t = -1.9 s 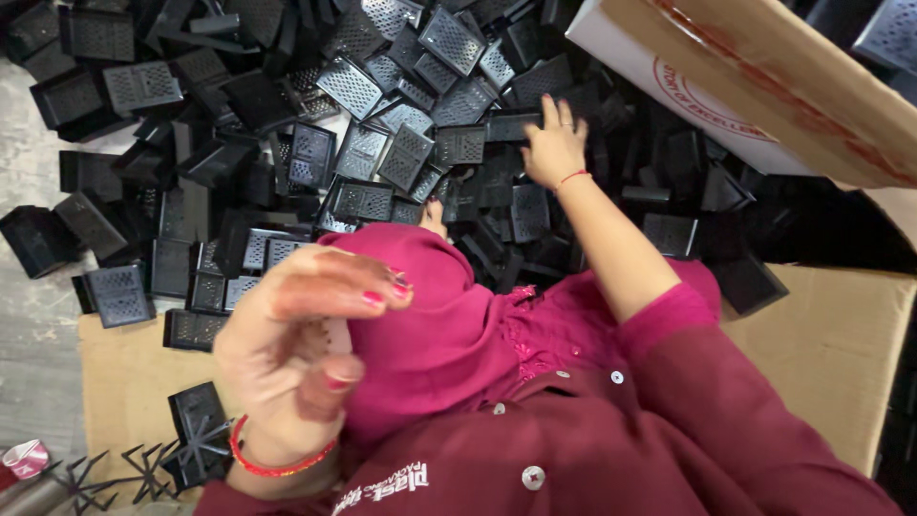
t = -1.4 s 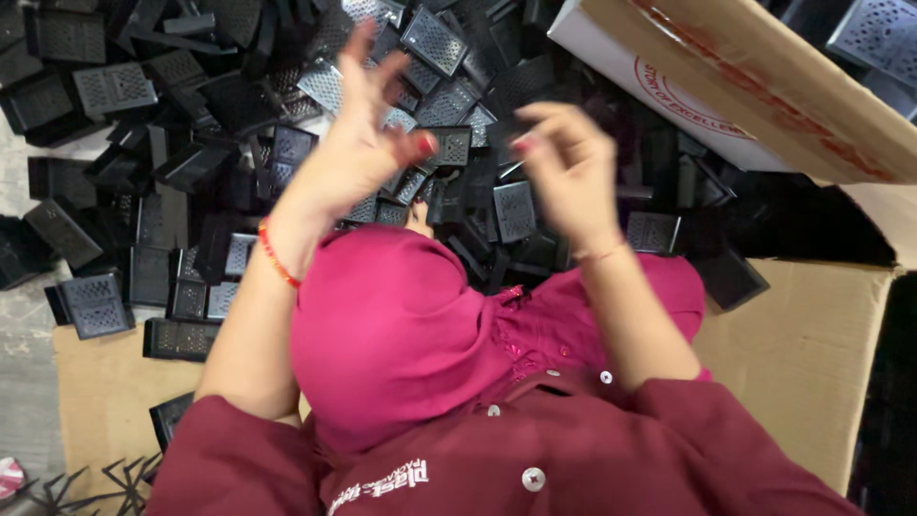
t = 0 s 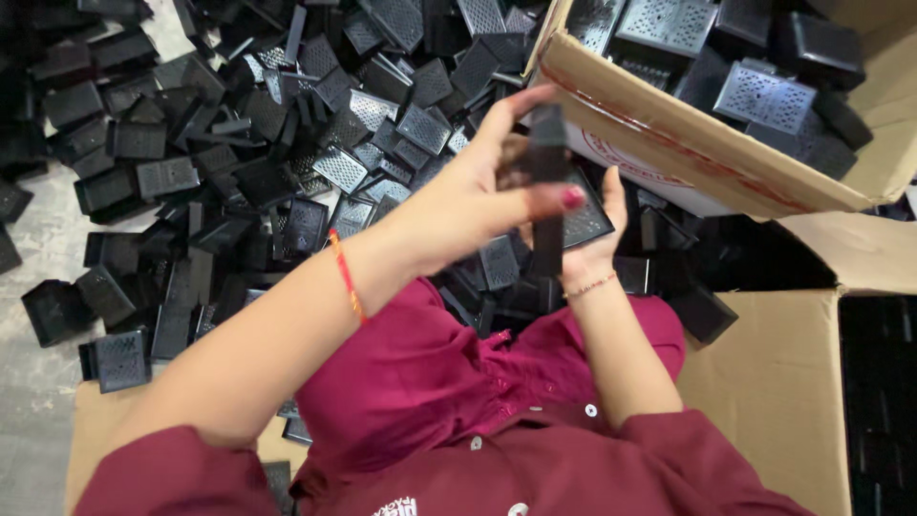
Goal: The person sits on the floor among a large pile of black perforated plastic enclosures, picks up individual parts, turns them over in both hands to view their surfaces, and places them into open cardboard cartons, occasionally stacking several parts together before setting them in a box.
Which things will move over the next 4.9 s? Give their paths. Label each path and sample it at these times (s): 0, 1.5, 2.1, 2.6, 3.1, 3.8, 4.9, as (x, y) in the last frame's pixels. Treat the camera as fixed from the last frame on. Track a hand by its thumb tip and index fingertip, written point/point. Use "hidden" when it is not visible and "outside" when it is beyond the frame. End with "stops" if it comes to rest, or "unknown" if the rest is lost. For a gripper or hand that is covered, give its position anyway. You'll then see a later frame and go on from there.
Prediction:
black perforated plastic lid: (582, 212) (567, 191) (558, 166) (548, 177) hidden hidden hidden
black perforated plastic lid: hidden hidden hidden hidden hidden (498, 171) (551, 266)
left hand: (564, 206)/(549, 94) (544, 223)/(550, 122) (529, 148)/(522, 96) (539, 163)/(520, 138) (449, 81)/(460, 66) (389, 74)/(405, 64) (458, 180)/(464, 173)
right hand: (613, 165)/(554, 147) (569, 226)/(578, 156) (558, 212)/(598, 185) (562, 226)/(569, 188) unknown

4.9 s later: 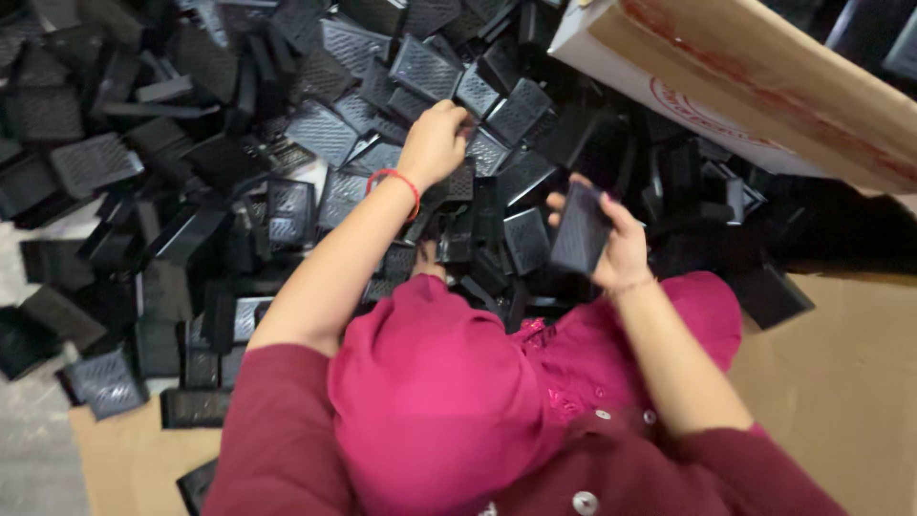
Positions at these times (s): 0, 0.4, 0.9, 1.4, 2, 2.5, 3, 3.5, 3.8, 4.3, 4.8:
black perforated plastic lid: (580, 229) (583, 262) (593, 218) (620, 188) (737, 234) (740, 250) (674, 214) (705, 257) (684, 240) (682, 220) (691, 240)
black plastic enclosure base: hidden hidden (497, 137) (588, 183) (705, 228) (717, 242) (652, 216) (678, 255) (663, 240) (626, 217) (673, 241)
left hand: (464, 124)/(470, 115) (500, 102)/(496, 60) (496, 168)/(488, 94) (590, 228)/(621, 93) (690, 298)/(733, 133) (697, 296)/(717, 151) (655, 270)/(686, 119) (713, 285)/(729, 173) (723, 238)/(705, 156) (652, 222)/(639, 119) (669, 246)/(691, 124)
right hand: (602, 190)/(569, 176) (628, 262)/(566, 242) (613, 240)/(599, 200) (616, 241)/(631, 172) (691, 307)/(745, 226) (735, 315)/(794, 246) (694, 288)/(711, 234) (723, 271)/(736, 201) (708, 265)/(726, 179) (698, 242)/(708, 155) (744, 295)/(740, 183)

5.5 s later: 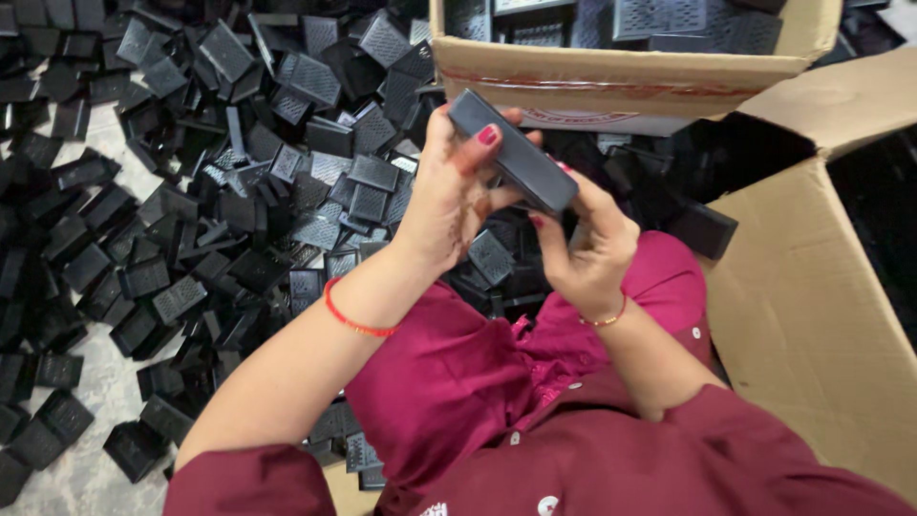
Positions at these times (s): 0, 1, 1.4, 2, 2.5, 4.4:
left hand: (487, 140)/(480, 110) (505, 337)/(537, 315) (443, 277)/(447, 249) (515, 327)/(536, 307) (518, 334)/(542, 290) (388, 205)/(379, 188)
right hand: (544, 210)/(574, 166) (620, 198)/(678, 166) (498, 209)/(534, 185) (652, 188)/(702, 183) (570, 251)/(627, 183) (577, 214)/(564, 208)

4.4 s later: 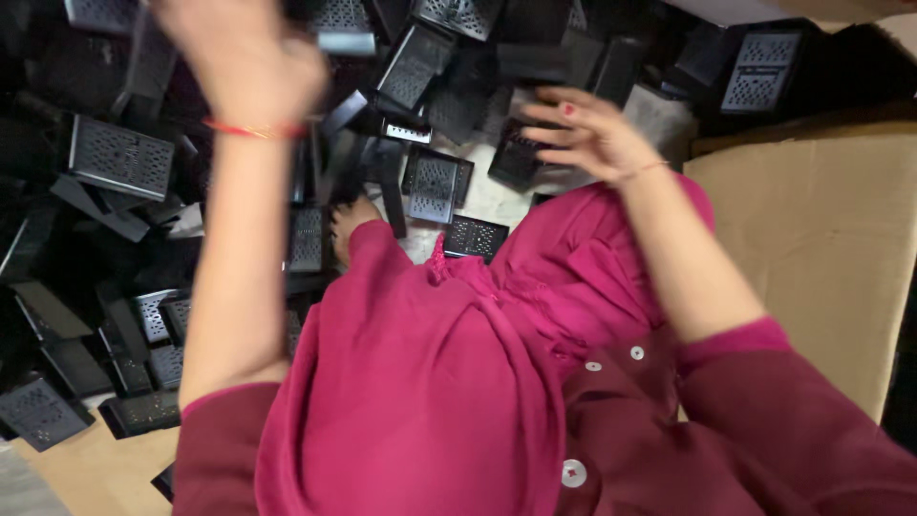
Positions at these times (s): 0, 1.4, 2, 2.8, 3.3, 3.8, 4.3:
small open cardboard carton: (774, 10) (774, 10) (774, 10) (774, 10) (684, 30) (601, 48) (525, 65)
left hand: (288, 52)/(270, 16) (256, 70)/(249, 21) (328, 218)/(324, 178) (444, 206)/(458, 166) unknown
right hand: (559, 111)/(540, 93) (471, 126)/(461, 81) (764, 365)/(795, 350) (733, 350)/(763, 341) (805, 389)/(787, 384) (806, 390)/(798, 376) (813, 363)/(808, 351)

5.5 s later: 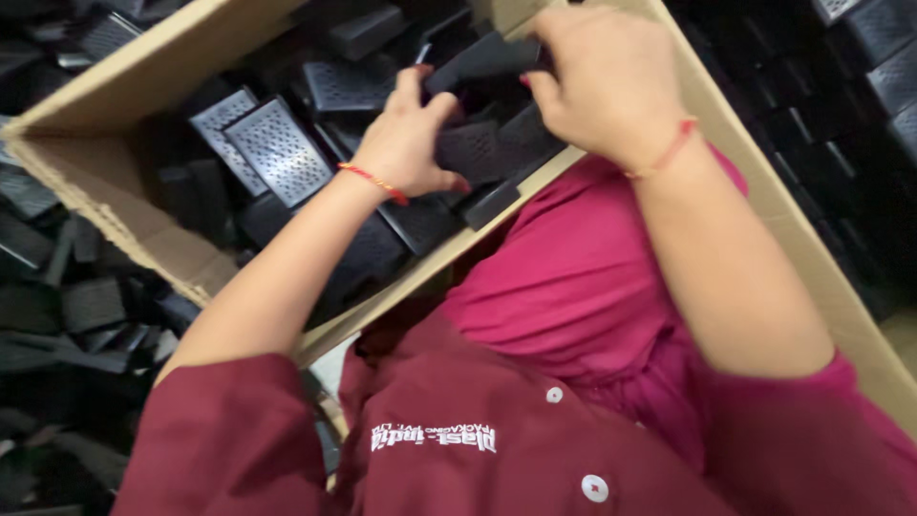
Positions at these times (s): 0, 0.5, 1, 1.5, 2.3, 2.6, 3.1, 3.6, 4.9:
small open cardboard carton: (330, 158) (341, 112) stops
stack of black perforated enclosures: (484, 64) outside outside (606, 120) (648, 195) (732, 252) (674, 213) outside (916, 290)
left hand: (464, 185)/(459, 107) (490, 103)/(460, 71) (456, 148)/(430, 107) (562, 74)/outside (578, 154)/(568, 46) (679, 339)/(752, 137) (633, 284)/(653, 102) (725, 167)/(687, 112) (540, 81)/(532, 13)
right hand: (537, 74)/(551, 49) outside (674, 26)/outside (610, 137)/(578, 79) (685, 266)/(699, 163) (769, 299)/(750, 207) (626, 305)/(809, 219) outside outside/(896, 302)

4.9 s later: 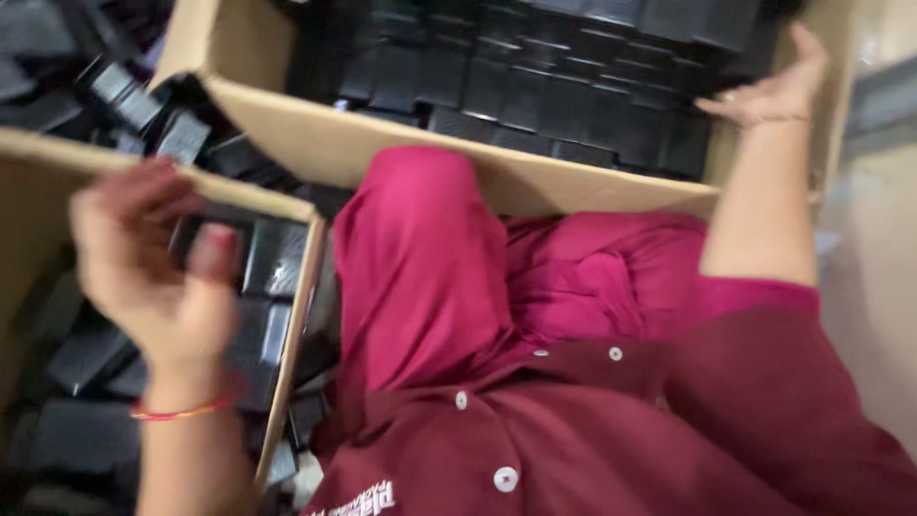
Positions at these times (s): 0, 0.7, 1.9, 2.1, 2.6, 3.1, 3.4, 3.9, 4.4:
black perforated plastic enclosure: hidden (320, 215) (758, 42) (760, 41) (773, 48) (773, 48) (773, 48) hidden hidden
black perforated plastic enclosure: hidden hidden (126, 231) (114, 223) (124, 201) (619, 51) (772, 42) outside hidden
left hand: (228, 229)/(175, 190) (338, 235)/(297, 191) (164, 263)/(87, 227) (127, 255)/(86, 251) (136, 224)/(106, 212) (428, 199)/(425, 119) (361, 224)/(344, 173) (191, 266)/(144, 241) (221, 284)/(137, 251)

